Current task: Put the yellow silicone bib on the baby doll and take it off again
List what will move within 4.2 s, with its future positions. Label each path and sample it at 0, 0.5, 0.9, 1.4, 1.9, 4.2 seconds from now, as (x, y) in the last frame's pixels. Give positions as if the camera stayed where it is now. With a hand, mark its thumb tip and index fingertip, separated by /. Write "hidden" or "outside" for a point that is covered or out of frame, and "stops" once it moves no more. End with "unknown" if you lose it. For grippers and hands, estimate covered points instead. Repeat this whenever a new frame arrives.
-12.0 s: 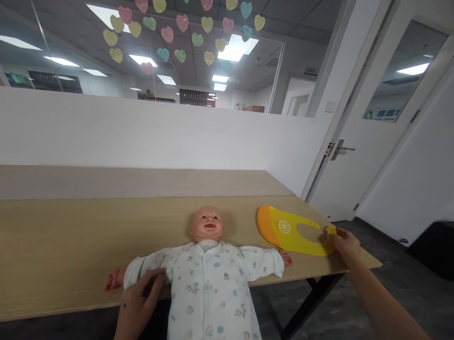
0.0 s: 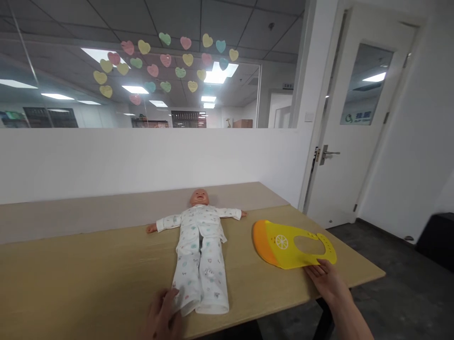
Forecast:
yellow silicone bib: (291, 245) (288, 242) (279, 233) (242, 246) (215, 260) (203, 220)
left hand: (171, 309)/(178, 293) (176, 306)/(184, 289) (188, 309)/(199, 300) (193, 257)/(199, 252) (166, 239)/(175, 244) (192, 200)/(193, 203)
right hand: (315, 263)/(317, 259) (309, 247)/(307, 242) (293, 216)/(285, 211) (248, 191)/(240, 192) (231, 208)/(218, 206) (209, 199)/(209, 200)

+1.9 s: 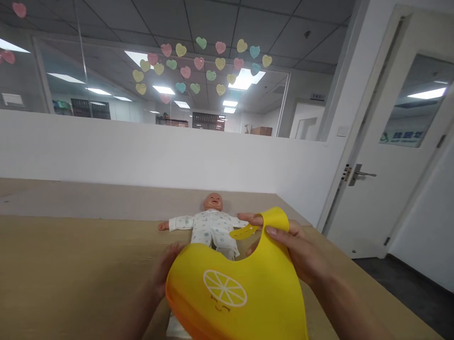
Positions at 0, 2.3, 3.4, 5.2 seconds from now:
yellow silicone bib: (240, 285) (215, 227) (217, 231) (217, 233)
left hand: (184, 245)/(191, 252) (206, 204)/(207, 206) (205, 202)/(207, 203) (207, 210)/(209, 201)
right hand: (266, 229)/(249, 222) (223, 204)/(222, 205) unknown

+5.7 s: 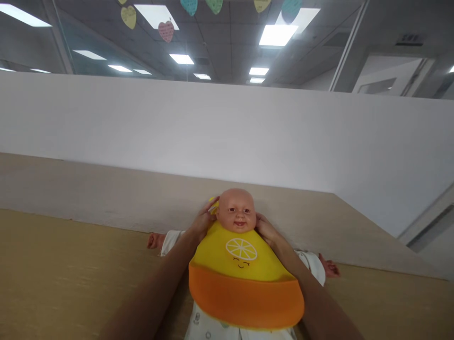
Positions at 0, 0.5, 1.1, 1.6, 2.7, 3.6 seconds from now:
left hand: (221, 219)/(219, 198) (222, 217)/(219, 200) (223, 216)/(223, 204) (225, 215)/(222, 207) (219, 212)/(217, 206) (222, 211)/(218, 210)

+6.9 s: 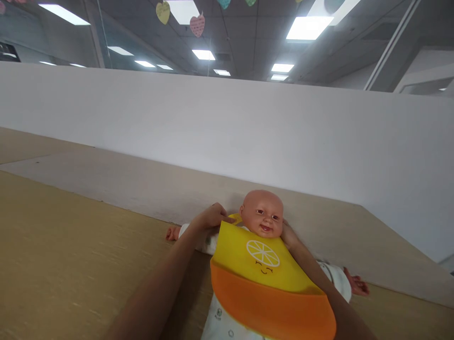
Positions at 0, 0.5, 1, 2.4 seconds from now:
yellow silicone bib: (267, 281) (267, 280) (262, 280) (255, 273)
baby doll in white pajamas: (263, 274) (263, 273) (259, 274) (255, 278)
left hand: (238, 223)/(224, 225) (237, 215)/(233, 215) (236, 212)/(241, 211) (237, 211)/(232, 217)

